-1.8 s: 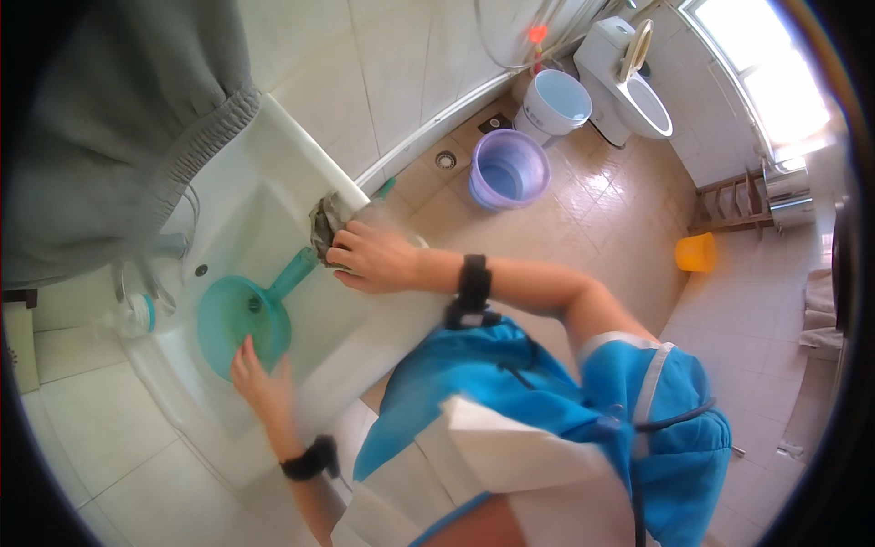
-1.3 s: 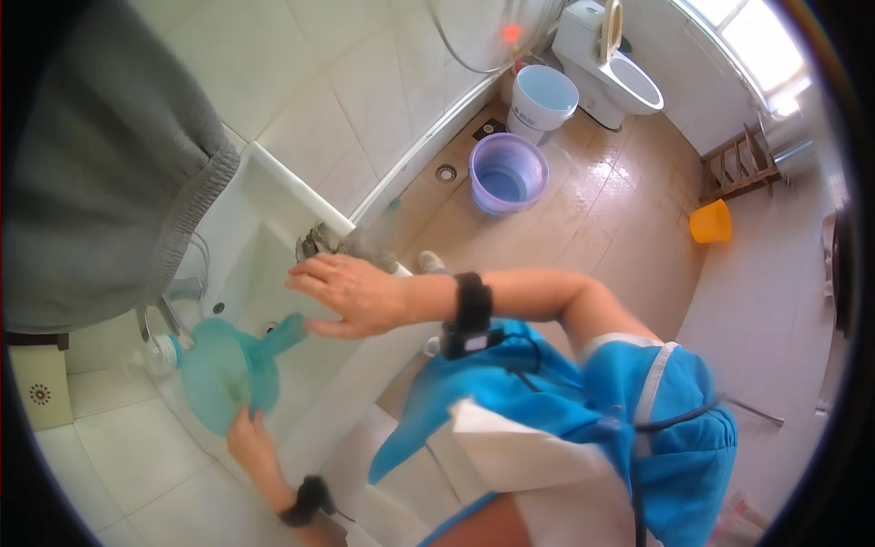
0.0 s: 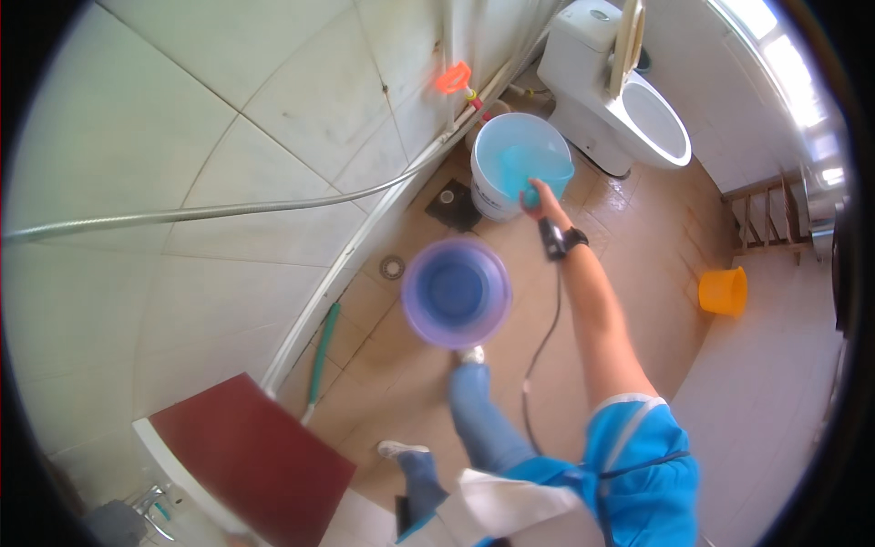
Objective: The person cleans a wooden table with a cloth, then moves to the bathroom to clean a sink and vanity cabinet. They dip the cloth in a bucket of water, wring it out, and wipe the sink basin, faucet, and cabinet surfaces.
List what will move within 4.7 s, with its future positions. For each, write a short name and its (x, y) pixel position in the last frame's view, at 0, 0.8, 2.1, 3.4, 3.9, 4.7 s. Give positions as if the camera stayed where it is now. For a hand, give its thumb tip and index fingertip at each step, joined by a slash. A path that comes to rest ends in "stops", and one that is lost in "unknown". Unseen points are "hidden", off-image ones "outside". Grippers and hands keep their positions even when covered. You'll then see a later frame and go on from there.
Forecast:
teal plastic water ladle: (525, 170) (534, 163) (467, 226) stops
gray-green cleaning cloth: hidden hidden outside (201, 530) (217, 539) (224, 546)
left hand: (220, 510)/(209, 503) (220, 513)/(208, 510) outside (198, 536)/(190, 531) outside/(209, 543) outside
right hand: (526, 179)/(526, 184) (538, 203)/(536, 213) (226, 510)/(205, 503) (219, 490)/(198, 482) stops

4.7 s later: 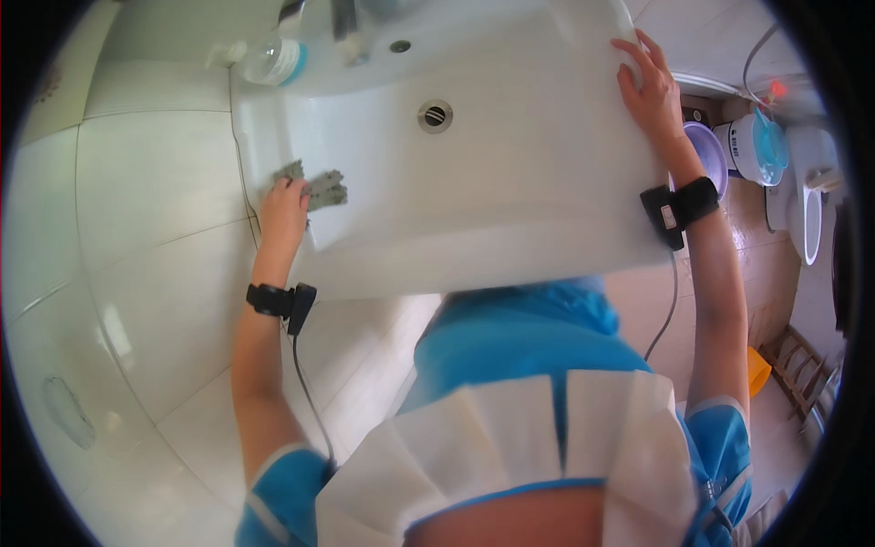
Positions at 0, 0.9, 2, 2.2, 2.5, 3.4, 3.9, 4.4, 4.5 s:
gray-green cleaning cloth: (317, 187) (517, 145) (538, 162) (473, 75) (536, 30) (461, 56) (519, 5) (595, 113) (610, 162)
left hand: (303, 195)/(301, 184) (501, 143)/(505, 127) (524, 162)/(531, 143) (473, 81)/(464, 71) (556, 59)/(550, 30) (447, 78)/(459, 60) outside (577, 129)/(598, 121) (581, 161)/(602, 157)

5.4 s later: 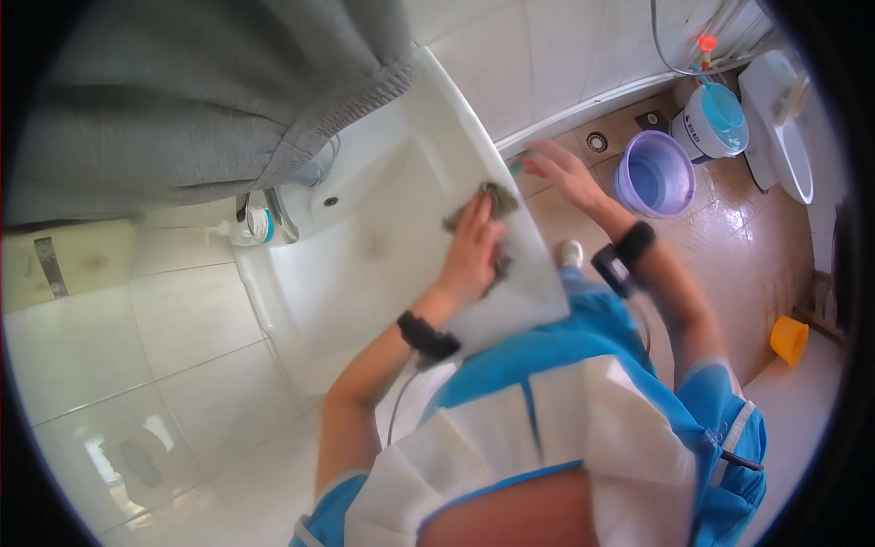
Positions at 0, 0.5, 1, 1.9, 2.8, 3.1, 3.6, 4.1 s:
gray-green cleaning cloth: (489, 212) (505, 162) (466, 108) (507, 302) (336, 376) (423, 350) (315, 377) (304, 335)
left hand: (489, 238)/(498, 223) (500, 158)/(504, 146) (463, 89)/(462, 82) (500, 339)/(519, 308) (344, 385)/(330, 368) (432, 369)/(424, 338) (320, 378)/(299, 364) (309, 332)/(287, 312)
right hand: (537, 160)/(527, 148) (612, 162)/(602, 158) (646, 200)/(637, 194) (590, 188)/(580, 186) (512, 178)/(488, 146) (517, 172)/(494, 140) stops

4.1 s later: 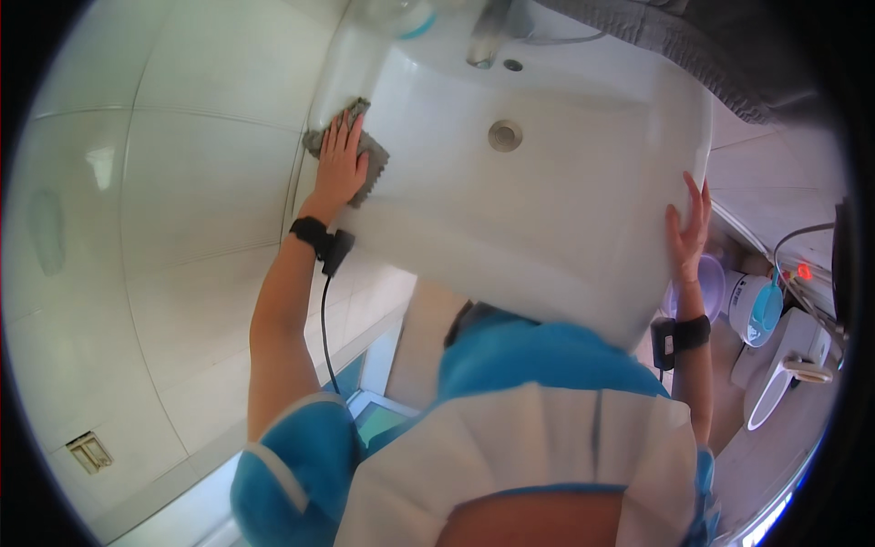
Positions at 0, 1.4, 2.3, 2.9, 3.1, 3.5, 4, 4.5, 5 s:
gray-green cleaning cloth: (358, 150) (345, 53) (675, 254) (690, 283) (676, 263) (643, 229) (645, 201) (630, 196) (598, 235)
left hand: (364, 151)/(362, 117) (364, 35)/(367, 9) (642, 229)/(684, 218) (609, 66)/(609, 42) (601, 53)/(597, 29) (604, 59)/(596, 32) (620, 62)/(596, 33) (618, 62)/(595, 34) (624, 68)/(598, 40)
right hand: (677, 210)/(690, 177) (676, 221)/(687, 185) (677, 274)/(701, 232) (686, 297)/(686, 282) (670, 277)/(667, 262) (630, 246)/(641, 226) (622, 227)/(638, 202) (608, 219)/(624, 194) (586, 236)/(597, 223)

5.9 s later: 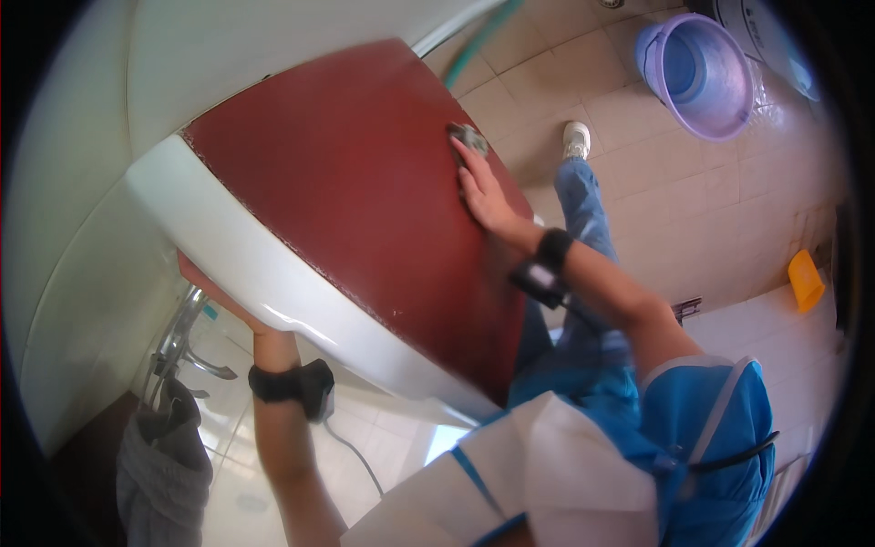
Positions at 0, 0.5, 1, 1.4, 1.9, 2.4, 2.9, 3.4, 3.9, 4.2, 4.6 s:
gray-green cleaning cloth: (469, 139) (444, 110) (338, 68) (384, 122) (443, 90) (407, 36) (313, 95) (319, 230) (478, 242) (521, 221) (492, 289)
left hand: (226, 243)/(188, 235) (230, 245)/(184, 238) (233, 241)/(186, 235) (225, 242)/(193, 234) (236, 235)/(187, 228) (230, 267)/(188, 254) (210, 251)/(193, 237) (206, 241)/(192, 229) (188, 225)/(182, 211) (183, 213)/(174, 199) (184, 216)/(171, 204)
right hand: (460, 171)/(455, 140) (440, 135)/(432, 107) (355, 111)/(333, 82) (393, 170)/(373, 131) (440, 109)/(436, 88) (406, 55)/(403, 38) (344, 145)/(309, 110) (381, 296)/(333, 276) (494, 278)/(476, 255) (518, 241)/(509, 218) (507, 309)/(493, 294)

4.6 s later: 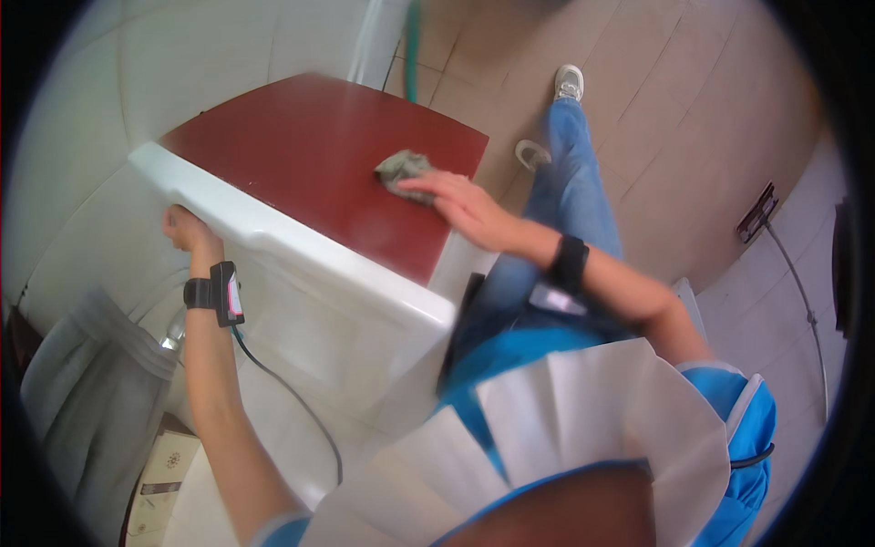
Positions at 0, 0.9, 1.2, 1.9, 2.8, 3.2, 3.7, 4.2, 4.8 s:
gray-green cleaning cloth: (405, 174) (470, 130) (378, 191) (310, 196) (278, 142) (467, 134) (442, 117) (412, 166) (484, 178)
left hand: (176, 203)/(174, 206) (182, 197)/(178, 200) (183, 201)/(181, 198) (176, 198)/(176, 200) (177, 201)/(180, 203) (183, 202)/(185, 203) (188, 208)/(181, 208) (170, 177)/(168, 181) (371, 342)/(338, 327)
right hand: (444, 197)/(410, 180) (479, 149)/(459, 132) (438, 226)/(382, 204) (365, 223)/(312, 201) (314, 159)/(286, 153) (480, 152)/(460, 138) (457, 133)/(436, 120) (461, 186)/(410, 182) (519, 123)/(495, 175)

